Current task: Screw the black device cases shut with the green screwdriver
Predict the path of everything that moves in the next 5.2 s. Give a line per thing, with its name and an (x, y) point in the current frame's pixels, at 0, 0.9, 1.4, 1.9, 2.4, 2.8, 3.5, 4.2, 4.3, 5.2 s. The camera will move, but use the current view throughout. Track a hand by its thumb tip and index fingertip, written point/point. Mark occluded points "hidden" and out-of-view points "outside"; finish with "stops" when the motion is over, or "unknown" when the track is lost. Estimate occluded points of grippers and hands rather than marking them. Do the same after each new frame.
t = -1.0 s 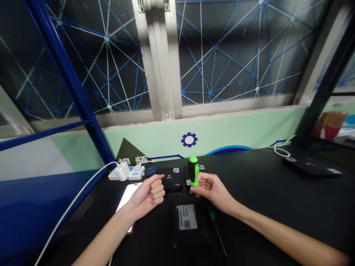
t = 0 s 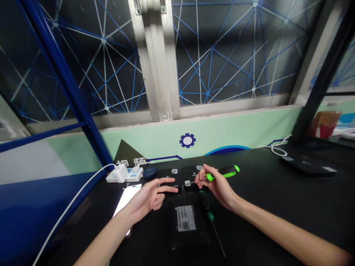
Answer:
lime green and black screwdriver: (215, 175) (217, 177) (217, 178) (216, 178) (218, 179) (210, 181) (191, 177) (191, 179) stops
left hand: (165, 180)/(173, 181) (172, 185)/(179, 190) (177, 207)/(167, 208) (172, 215)/(161, 229) (171, 215)/(162, 235) (174, 210)/(160, 231) (174, 210)/(160, 224) (175, 213)/(162, 226) (175, 212)/(162, 225) (175, 215)/(163, 207)
right hand: (204, 164)/(204, 179) (208, 163)/(212, 182) (205, 166)/(214, 186) (205, 166)/(214, 186) (205, 167)/(213, 189) (192, 186)/(198, 186) (188, 189)/(189, 192) (188, 194)/(189, 193) (187, 194)/(192, 191) (188, 197)/(191, 194)

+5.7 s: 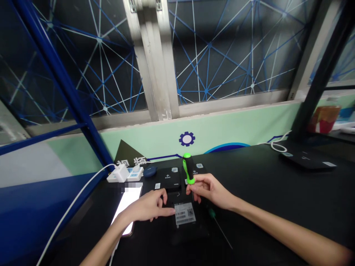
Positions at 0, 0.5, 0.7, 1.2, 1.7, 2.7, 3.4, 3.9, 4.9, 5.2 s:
lime green and black screwdriver: (190, 176) (193, 180) (190, 179) (193, 180) (194, 182) (191, 177) (210, 178) stops
left hand: (175, 212)/(165, 205) (175, 212)/(164, 207) (175, 214)/(165, 206) (175, 207)/(166, 204) (176, 210)/(169, 202) (177, 208)/(173, 200) (175, 200)/(173, 195) (173, 191)/(177, 184) (175, 198)/(180, 190) (175, 198)/(179, 188)
right hand: (190, 190)/(189, 192) (189, 194)/(192, 192) (190, 191)/(188, 196) (189, 194)/(192, 192) (188, 199)/(191, 193) (190, 190)/(189, 191) (197, 171)/(197, 185) (196, 173)/(195, 188) stops

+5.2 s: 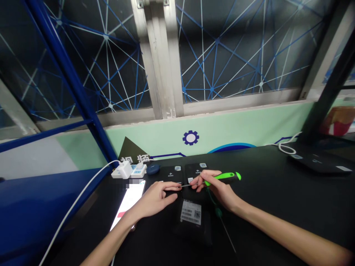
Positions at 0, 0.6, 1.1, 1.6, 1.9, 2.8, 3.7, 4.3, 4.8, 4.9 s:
lime green and black screwdriver: (214, 180) (217, 176) (222, 172) (231, 170) (221, 177) (223, 188) (223, 194) stops
dark green and black screwdriver: (220, 214) (220, 214) (220, 214) (220, 214) (220, 214) (220, 214) (212, 217) (204, 182) (204, 169) (202, 170)
left hand: (178, 196)/(183, 186) (178, 194)/(182, 185) (184, 204)/(182, 190) (183, 211)/(174, 204) (181, 214)/(176, 205) (182, 205)/(180, 199) (178, 203)/(179, 201) (179, 201)/(180, 202) (180, 201)/(183, 202) (182, 205)/(184, 203)
right hand: (201, 173)/(200, 188) (205, 168)/(204, 182) (212, 161)/(215, 173) (225, 152)/(222, 159) (207, 159)/(218, 172) (213, 172)/(215, 171) (203, 199)/(211, 195) (202, 171)/(202, 161) (206, 160)/(211, 161) (206, 160)/(212, 161)

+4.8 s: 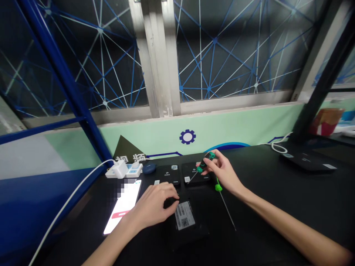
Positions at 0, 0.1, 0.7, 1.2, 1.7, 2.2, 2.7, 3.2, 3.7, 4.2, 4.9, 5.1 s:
dark green and black screwdriver: (201, 168) (200, 168) (198, 171) (196, 168) (196, 168) (195, 167) (194, 168) (195, 169) (195, 172) (195, 177) (195, 172) (201, 164)
left hand: (176, 201)/(180, 201) (179, 204)/(180, 202) (186, 247)/(183, 196) (184, 236)/(185, 197) (181, 255)/(185, 198) (178, 252)/(184, 198) (177, 253)/(184, 200) (176, 252)/(185, 201) (174, 251)/(185, 200) (172, 257)/(187, 204) (176, 250)/(185, 198) (177, 250)/(184, 199)
right hand: (203, 159)/(208, 160) (203, 159)/(208, 160) (201, 161)/(203, 158) (197, 164)/(196, 157) (196, 163)/(193, 160) (193, 163)/(192, 164) (192, 168)/(193, 167) (191, 164)/(196, 168) (190, 165)/(196, 171) (189, 171)/(195, 175) (190, 168)/(195, 170) (197, 160)/(199, 162)

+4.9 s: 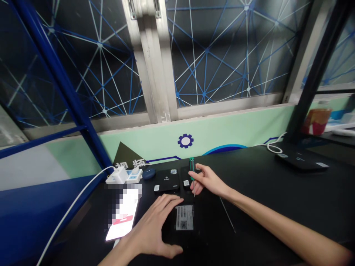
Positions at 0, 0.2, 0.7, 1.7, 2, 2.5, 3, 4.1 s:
dark green and black screwdriver: (193, 176) (198, 168) (207, 193) (211, 211) stops
left hand: (177, 254)/(184, 202) (178, 254)/(183, 203) (180, 248)/(182, 200) (167, 201)/(168, 207) (161, 203)/(157, 214) stops
right hand: (188, 172)/(193, 174) (195, 164)/(196, 165) (200, 182)/(198, 174) (191, 200)/(185, 184) (198, 251)/(175, 203) (196, 248)/(175, 206) (195, 244)/(177, 204) (195, 248)/(177, 204)

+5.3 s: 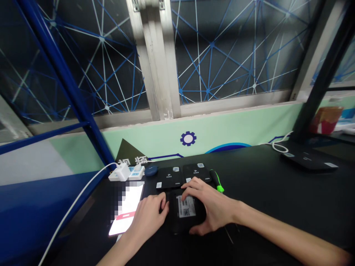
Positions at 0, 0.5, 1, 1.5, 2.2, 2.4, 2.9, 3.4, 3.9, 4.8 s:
black device cover with barcode label: (187, 209) (195, 173) (192, 173) (192, 171) stops
green circuit board: hidden (189, 218) (189, 218) (189, 218) (189, 218) (189, 218) (187, 218) (186, 214) (186, 213) (184, 207)
left hand: (164, 202)/(161, 210) (171, 202)/(165, 209) (170, 197)/(170, 200) (170, 201)/(173, 189) (169, 198)/(170, 203) (170, 202)/(164, 215) (171, 200)/(164, 215) (167, 199)/(166, 211) (164, 202)/(163, 212) (171, 208)/(167, 223)
right hand: (196, 238)/(184, 202) (194, 185)/(197, 170) (192, 183)/(191, 171) (192, 180)/(190, 169) (194, 181)/(190, 180) (195, 186)/(194, 190) (199, 210)/(198, 211) (199, 206)/(197, 210) (196, 205)/(194, 207) (200, 202)/(200, 204)

